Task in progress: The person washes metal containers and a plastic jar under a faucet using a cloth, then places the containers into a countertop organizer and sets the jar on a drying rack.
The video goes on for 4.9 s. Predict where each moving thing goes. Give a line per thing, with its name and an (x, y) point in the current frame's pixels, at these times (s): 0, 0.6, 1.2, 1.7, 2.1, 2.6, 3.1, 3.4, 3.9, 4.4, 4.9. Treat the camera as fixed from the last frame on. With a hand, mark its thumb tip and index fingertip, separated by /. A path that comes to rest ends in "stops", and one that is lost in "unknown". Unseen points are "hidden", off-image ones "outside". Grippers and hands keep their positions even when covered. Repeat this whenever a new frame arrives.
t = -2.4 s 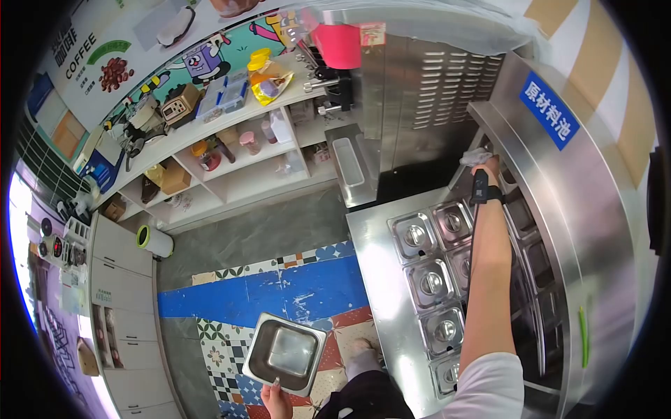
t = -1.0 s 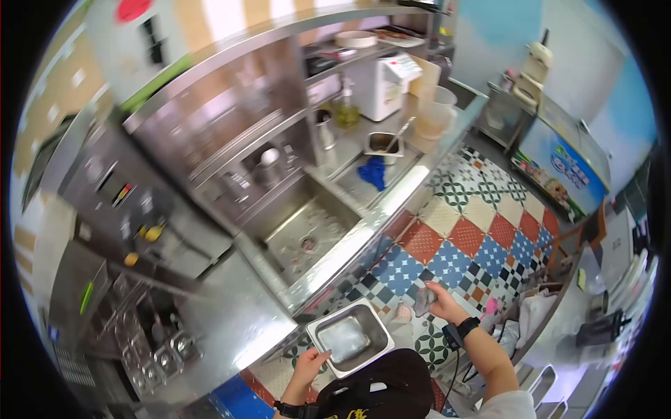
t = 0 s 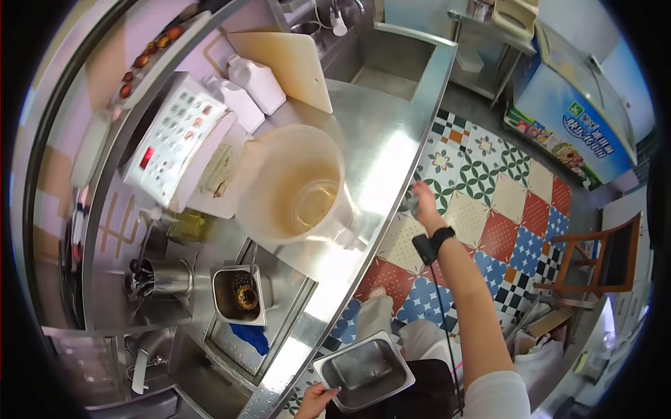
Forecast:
rectangular steel pan: (364, 372) (454, 270) (417, 192) hidden hidden hidden hidden hidden hidden hidden hidden
gray mesh cloth: (411, 199) hidden hidden hidden (497, 210) (445, 278) (360, 353) outside (158, 363) (215, 379) (210, 385)
steel cabinet door: hidden (443, 206) (443, 206) (443, 206) (427, 198) hidden hidden hidden hidden hidden hidden
clear plastic shaker strainer lid: hidden hidden hidden hidden hidden hidden hidden hidden (219, 369) (219, 369) (211, 380)
left hand: (335, 388)/(338, 387) (444, 298)/(443, 289) (434, 265)/(425, 256) (397, 288)/(393, 279) (380, 280)/(373, 266) (394, 374)/(383, 370) outside outside outside outside outside
right hand: (414, 189)/(414, 181) (498, 210)/(490, 213) (429, 196)/(432, 202) (417, 206)/(421, 204) (493, 195)/(486, 196) (418, 158)/(412, 165) (367, 359)/(367, 345) (226, 418)/(218, 414) (161, 364)/(155, 361) (215, 375)/(209, 377) (211, 385)/(209, 385)

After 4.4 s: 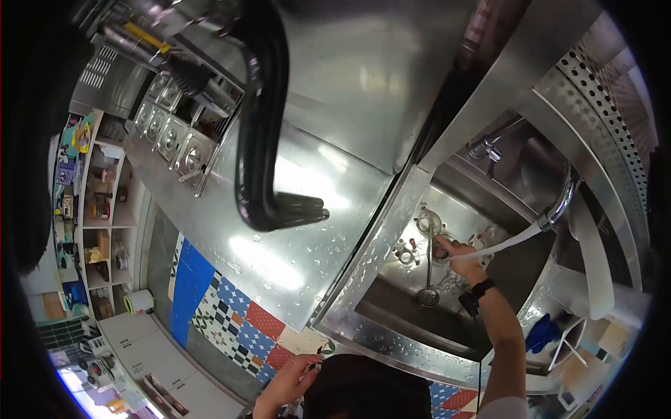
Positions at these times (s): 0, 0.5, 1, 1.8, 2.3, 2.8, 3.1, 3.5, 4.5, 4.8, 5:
gray mesh cloth: (440, 250) (463, 280) (503, 265) (509, 256) (494, 269) (487, 273) (481, 265) (474, 272) (490, 281) (487, 287) (483, 310)
clear plastic shaker strainer lid: (427, 222) (448, 255) (454, 264) (483, 252) (482, 265) (466, 285) (457, 282) (446, 319) (459, 303) (455, 304) (450, 343)
left hand: (317, 370)/(318, 357) (396, 345)/(403, 319) (472, 294)/(457, 241) (490, 268)/(505, 216) (491, 291)/(503, 246) (474, 310)/(488, 257) (472, 303)/(467, 254) (467, 303)/(452, 304) (484, 294)/(471, 270) (473, 323)/(468, 283) (469, 324)/(466, 310)
right hand: (453, 255)/(440, 235) (463, 283)/(458, 273) (507, 274)/(513, 252) (518, 266)/(523, 252) (487, 272)/(495, 263) (473, 276)/(486, 267) (472, 271)/(483, 256) (472, 292)/(476, 281) (481, 289)/(498, 272) (482, 291)/(497, 271) (479, 312)/(490, 292)

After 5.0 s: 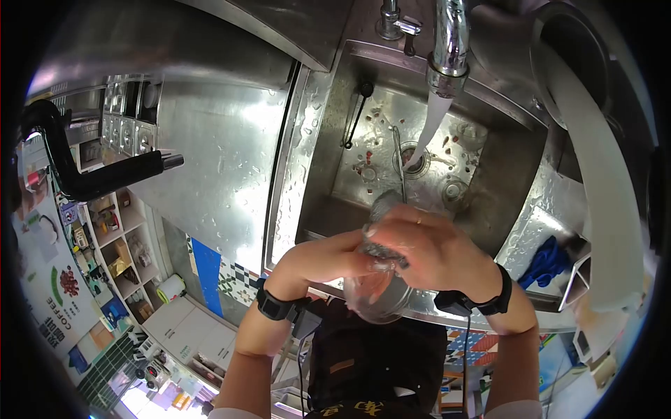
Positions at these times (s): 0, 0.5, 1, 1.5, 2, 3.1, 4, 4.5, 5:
gray mesh cloth: (386, 249) (406, 210) (429, 150) (387, 182) (406, 193) (423, 165) (380, 179) (373, 217) (423, 172)
clear plastic shaker strainer lid: (377, 287) (388, 246) (368, 240) (357, 215) (375, 224) (353, 184) (348, 172) (352, 186) (347, 194)
left hand: (379, 266)/(391, 243) (386, 229)/(391, 199) (330, 254)/(370, 177) (376, 254)/(353, 168) (392, 242)/(370, 166) (358, 205)/(350, 150) (356, 193)/(359, 152) (351, 202)/(356, 169) (355, 216)/(353, 179)
right hand: (391, 249)/(385, 222) (409, 215)/(414, 185) (450, 151)/(448, 121) (390, 240)/(384, 214) (388, 236)/(380, 211) (437, 176)/(435, 149) (390, 214)/(380, 184) (384, 225)/(374, 200) (419, 177)/(421, 135)

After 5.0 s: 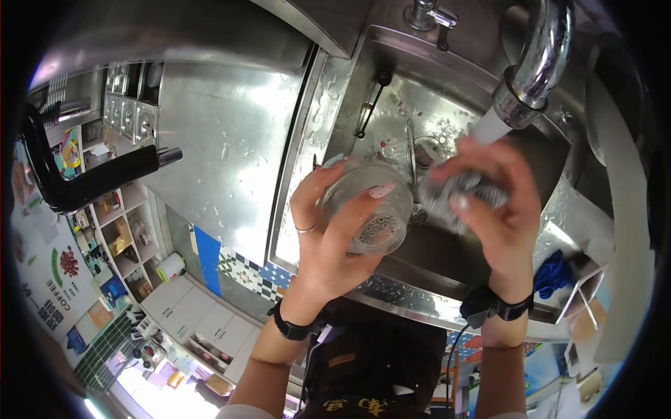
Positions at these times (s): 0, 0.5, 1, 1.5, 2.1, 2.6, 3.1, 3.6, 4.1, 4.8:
gray mesh cloth: (461, 196) (425, 224) (437, 208) (414, 224) (407, 213) (435, 207) (454, 182) (434, 182) (456, 231) (483, 312)
clear plastic shaker strainer lid: (368, 205) (378, 198) (384, 203) (374, 201) (377, 212) (374, 220) (385, 230) (367, 246) (373, 314) hidden
small clear plastic lid: (470, 193) (470, 193) (470, 193) (470, 193) (470, 193) (470, 193) (470, 193) (413, 154) (470, 209) (501, 291)
left hand: (374, 227)/(379, 192) (380, 219)/(399, 190) (384, 227)/(398, 186) (375, 228)/(388, 190) (389, 232)/(396, 197) (384, 233)/(387, 209) (395, 270)/(387, 241) (392, 295)/(380, 273) (382, 417)/outside unknown
right hand: (455, 201)/(463, 154) (424, 229)/(419, 212) (434, 201)/(443, 186) (416, 234)/(413, 211) (415, 239)/(417, 221) (436, 199)/(432, 191) (458, 186)/(461, 181) (427, 162)/(420, 142) (460, 222)/(482, 190) (496, 291)/(500, 281)

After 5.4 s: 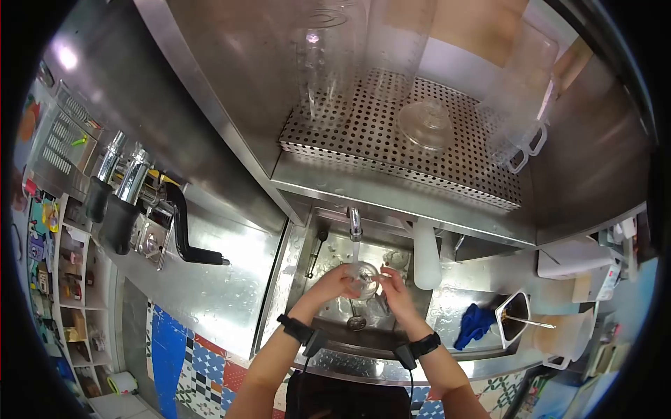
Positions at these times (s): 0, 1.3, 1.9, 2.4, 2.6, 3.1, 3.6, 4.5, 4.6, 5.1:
gray mesh cloth: (383, 301) hidden (392, 317) (361, 290) (355, 267) (346, 294) (348, 293) (360, 266) (357, 267) (357, 281)
small clear plastic lid: (361, 280) (344, 171) (358, 124) hidden hidden hidden hidden hidden hidden hidden
frosted plastic domed shaker top: hidden (348, 283) (365, 289) (310, 299) (300, 303) (303, 298) (320, 300) (320, 295) (315, 299) (313, 299)
left hand: (353, 280)/(357, 269) (393, 210)/(363, 171) (349, 305)/(323, 270) (325, 324)/(295, 281) (317, 328)/(287, 287) (320, 322)/(292, 285) (338, 315)/(316, 286) (301, 288)/(305, 271) (292, 290)/(301, 272) (291, 296)/(301, 274)
right hand: (381, 280)/(378, 275) (357, 297)/(359, 291) (386, 285)/(378, 296) (366, 269)/(351, 271) (362, 264)/(354, 260) (348, 297)/(346, 275) (348, 298)/(343, 276) (362, 260)/(357, 253) (362, 259)/(358, 252) (356, 282)/(361, 266)

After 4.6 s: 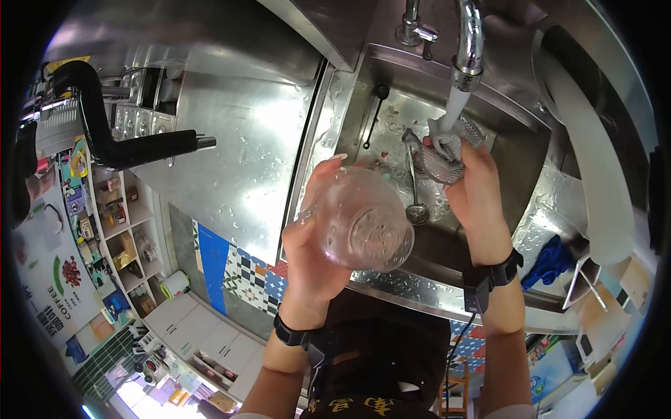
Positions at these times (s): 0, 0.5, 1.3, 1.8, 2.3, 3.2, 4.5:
gray mesh cloth: (445, 150) (454, 188) (428, 238) (423, 147) (435, 121) (440, 195) (470, 184)
frosted plastic domed shaker top: (360, 220) (352, 231) (345, 203) (330, 211) (329, 205) (339, 200) (353, 206)
left hand: (305, 205)/(334, 154) (296, 228)/(329, 162) (322, 220)/(294, 159) (278, 255)/(270, 168) (274, 265)/(263, 166) (288, 269)/(262, 169) (330, 267)/(286, 180)
right hand: (457, 137)/(448, 121) (454, 193)/(464, 155) (431, 246)/(422, 222) (444, 144)/(445, 133) (446, 138)/(453, 136) (440, 221)/(439, 184) (416, 238)/(429, 222)

